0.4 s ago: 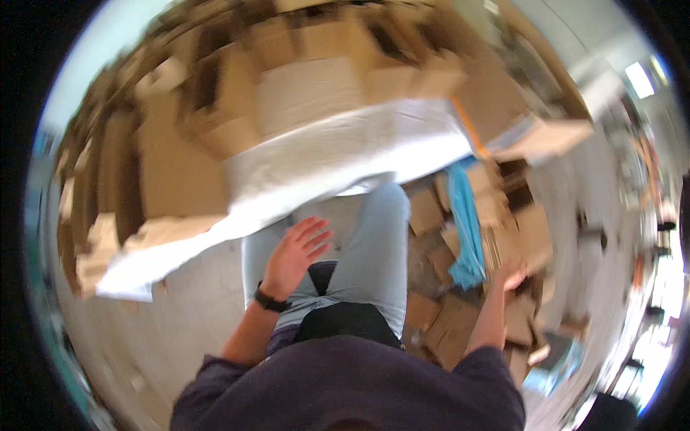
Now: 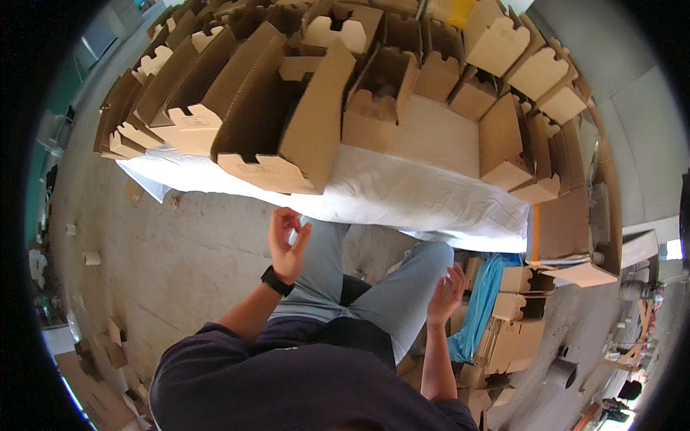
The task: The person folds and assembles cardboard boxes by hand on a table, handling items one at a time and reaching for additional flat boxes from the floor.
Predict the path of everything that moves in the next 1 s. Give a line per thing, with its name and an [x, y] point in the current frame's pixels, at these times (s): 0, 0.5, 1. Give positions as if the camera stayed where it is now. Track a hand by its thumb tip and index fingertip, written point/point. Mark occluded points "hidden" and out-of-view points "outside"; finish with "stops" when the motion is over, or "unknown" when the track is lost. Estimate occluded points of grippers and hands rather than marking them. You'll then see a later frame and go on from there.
large open-top brown cardboard bin box: [282, 116] [282, 116] [302, 97]
left hand: [308, 226]/[296, 216] [268, 191]/[236, 169] [259, 168]/[254, 157]
right hand: [443, 279]/[449, 268] [304, 203]/[311, 161] [300, 154]/[297, 121]

